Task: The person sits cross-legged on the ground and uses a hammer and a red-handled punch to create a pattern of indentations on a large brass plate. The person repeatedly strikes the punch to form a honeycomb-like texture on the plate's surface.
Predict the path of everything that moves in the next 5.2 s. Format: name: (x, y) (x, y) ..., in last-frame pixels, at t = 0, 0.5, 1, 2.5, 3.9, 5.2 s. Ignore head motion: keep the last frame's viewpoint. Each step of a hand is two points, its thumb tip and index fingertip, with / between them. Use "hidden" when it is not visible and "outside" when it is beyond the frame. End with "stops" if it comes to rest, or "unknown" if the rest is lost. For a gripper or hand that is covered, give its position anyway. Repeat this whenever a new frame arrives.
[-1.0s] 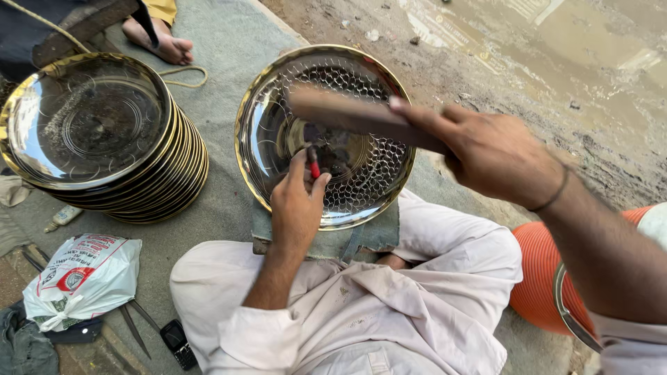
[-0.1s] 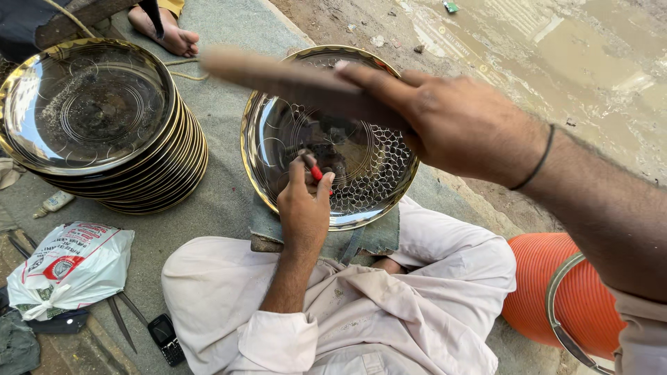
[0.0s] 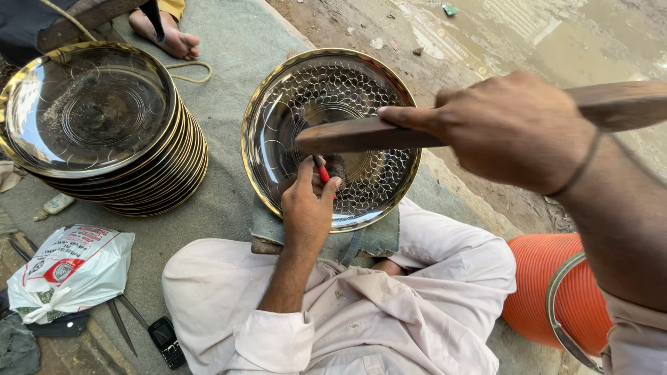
wooden bar mallet: (469, 122) (458, 259) (417, 267) (460, 249) (465, 167) (458, 265)
red-handled punch: (323, 173) (363, 189) (368, 212) (373, 186) (369, 161) (390, 194)
honeycomb-patterned brass plate: (331, 140) (333, 144) (335, 146) (350, 150) (347, 142) (340, 144)
left hand: (337, 182)/(320, 162) (359, 202)/(381, 172) (356, 206)/(385, 207) (366, 198)/(392, 176) (374, 174)/(371, 139) (374, 199)/(408, 187)
right hand: (451, 130)/(410, 117) (434, 281)/(443, 269) (398, 294)/(419, 271) (431, 262)/(445, 250) (494, 200)/(467, 150) (435, 292)/(474, 253)

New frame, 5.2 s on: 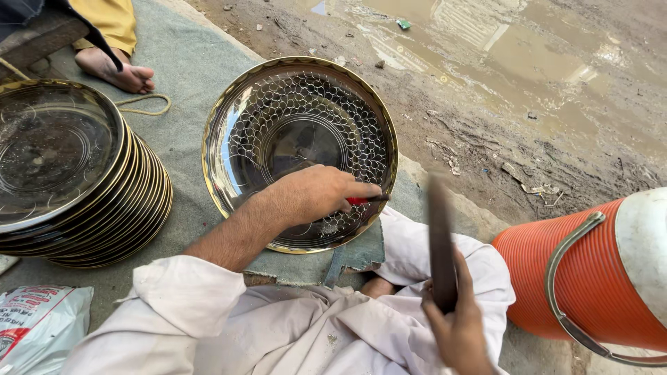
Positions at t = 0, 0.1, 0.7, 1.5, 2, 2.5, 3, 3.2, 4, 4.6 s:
wooden bar mallet: (443, 266) (419, 276) (451, 215) (413, 150) (434, 164) (446, 268) (451, 221) (440, 174) (423, 141) (453, 205)
red-handled punch: (360, 200) (359, 208) (344, 185) (300, 179) (336, 180) (356, 202) (341, 190) (326, 181) (314, 172) (340, 188)
left hand: (344, 207)/(378, 190) (346, 205)/(378, 203) (341, 199)/(356, 167) (314, 184)/(294, 165) (339, 195)/(340, 155) (345, 212)/(372, 194) (341, 205)/(352, 171) (331, 194)/(328, 157) (324, 188)/(307, 152) (342, 205)/(354, 165)
right hand: (424, 298)/(457, 250) (413, 320)/(439, 266) (444, 256)/(463, 197) (438, 169)/(371, 129) (449, 201)/(423, 129) (444, 303)/(459, 250) (448, 261)/(458, 195) (455, 221)/(432, 160) (442, 160)/(394, 121) (451, 250)/(458, 180)

